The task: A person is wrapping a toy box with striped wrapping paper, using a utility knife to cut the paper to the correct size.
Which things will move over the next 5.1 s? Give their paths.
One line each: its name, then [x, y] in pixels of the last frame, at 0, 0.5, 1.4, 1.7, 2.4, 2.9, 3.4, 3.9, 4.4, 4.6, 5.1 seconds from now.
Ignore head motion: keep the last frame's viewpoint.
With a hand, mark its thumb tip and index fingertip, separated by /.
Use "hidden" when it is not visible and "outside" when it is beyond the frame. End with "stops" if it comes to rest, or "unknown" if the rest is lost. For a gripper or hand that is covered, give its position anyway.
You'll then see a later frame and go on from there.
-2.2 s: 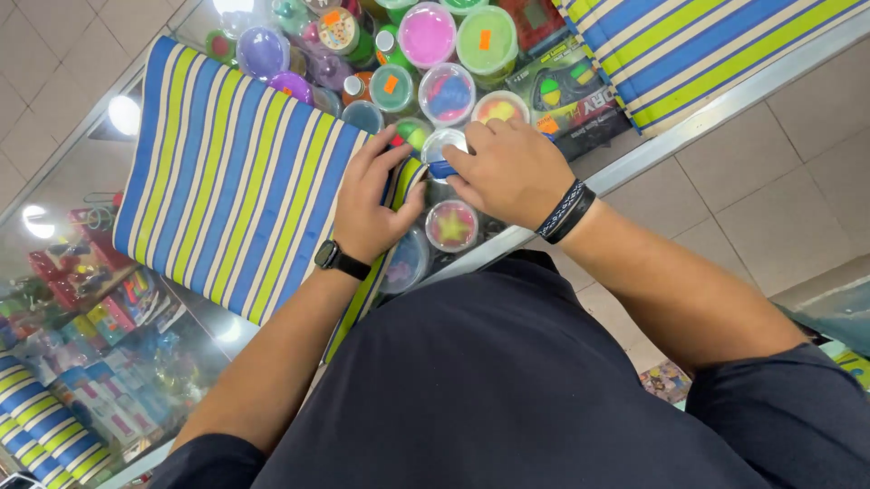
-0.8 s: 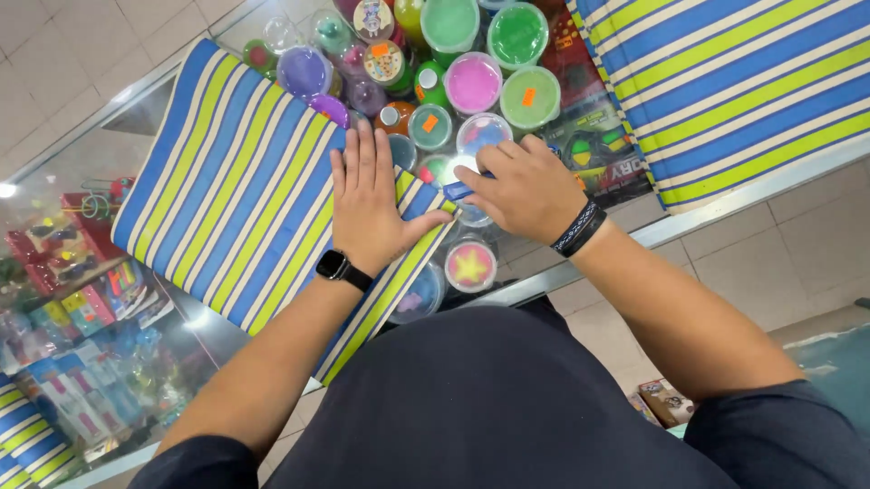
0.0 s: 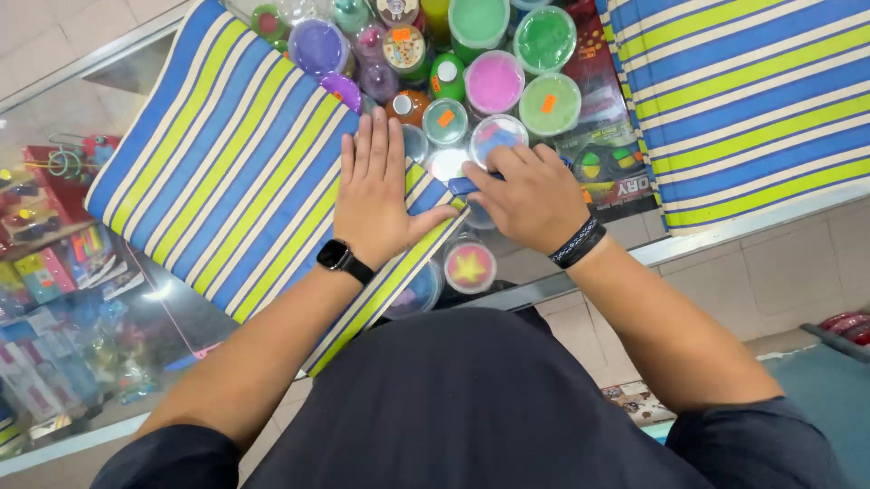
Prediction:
blue utility knife: [468, 185] [466, 178] [457, 175] [458, 172] [460, 167] [456, 165] [457, 162] [446, 162] [449, 158] [444, 158] [449, 150]
right hand: [470, 192]/[464, 162] [469, 185]/[462, 153] [463, 183]/[453, 154] [464, 182]/[455, 151] [462, 180]/[460, 150] [459, 174]/[457, 147] [461, 172]/[457, 145] [443, 173]/[444, 146] [445, 169]/[446, 140] [438, 169]/[439, 141] [446, 163]/[444, 136]

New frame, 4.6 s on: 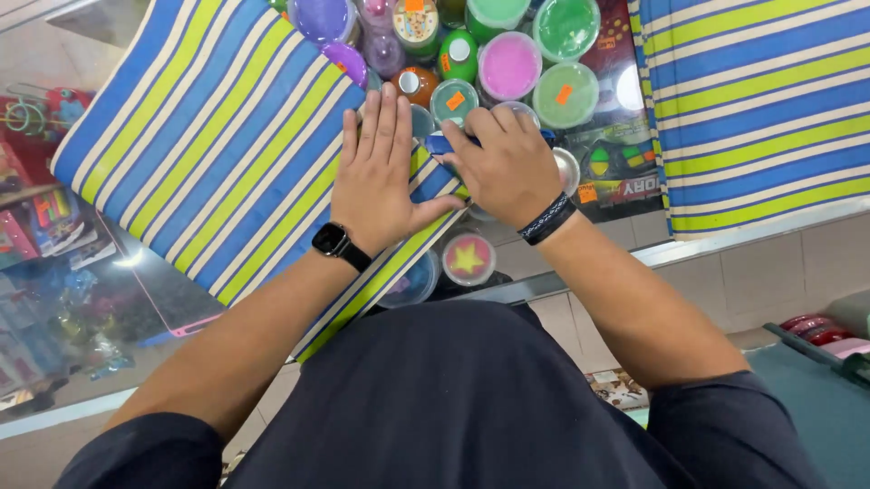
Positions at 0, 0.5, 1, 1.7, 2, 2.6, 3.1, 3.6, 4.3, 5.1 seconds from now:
folded blue and green striped wrapping paper: [246, 156] [240, 150] [241, 153] [242, 152] [242, 153] [246, 138] [262, 142] [265, 174] [257, 172] [251, 205]
blue utility knife: [451, 143] [457, 135] [447, 132] [442, 133] [441, 133] [458, 149] [496, 219] [485, 241] [489, 264] [439, 366]
left hand: [468, 204]/[407, 99] [468, 203]/[403, 96] [467, 207]/[387, 97] [467, 206]/[392, 96] [467, 206]/[397, 96] [466, 223]/[415, 102] [458, 264]/[462, 157] [445, 272]/[445, 209] [398, 231]/[403, 196] [278, 324]/[309, 307]
right hand: [445, 154]/[448, 124] [453, 148]/[454, 120] [447, 147]/[447, 116] [436, 143]/[440, 113] [437, 143]/[437, 113] [457, 160]/[452, 128] [491, 229]/[488, 202] [487, 253]/[483, 227] [493, 277]/[489, 250] [447, 374]/[438, 353]

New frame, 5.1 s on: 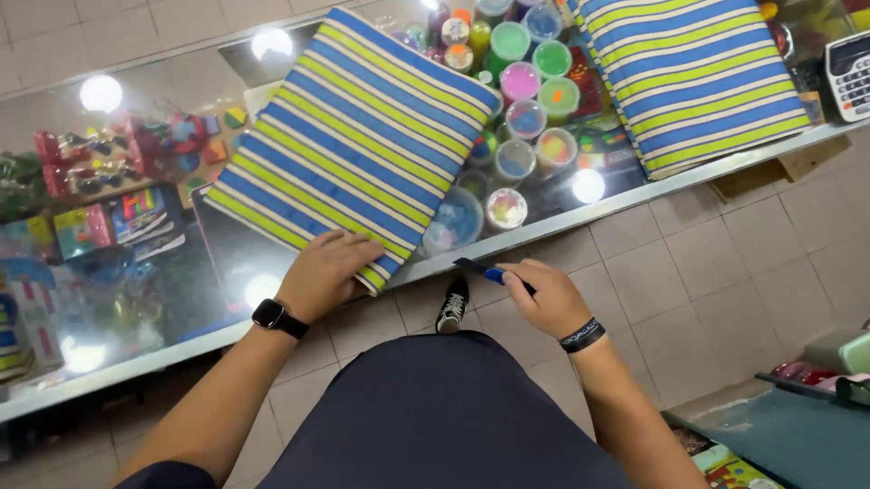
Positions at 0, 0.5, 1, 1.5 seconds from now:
blue utility knife: [498, 274] [438, 329] [459, 309] [548, 168]
left hand: [351, 266]/[382, 243] [286, 240]/[264, 241] [266, 204]/[287, 194] [279, 205]/[283, 187]
right hand: [507, 274]/[494, 270] [445, 328]/[438, 322] [464, 306]/[455, 299] [528, 177]/[533, 166]

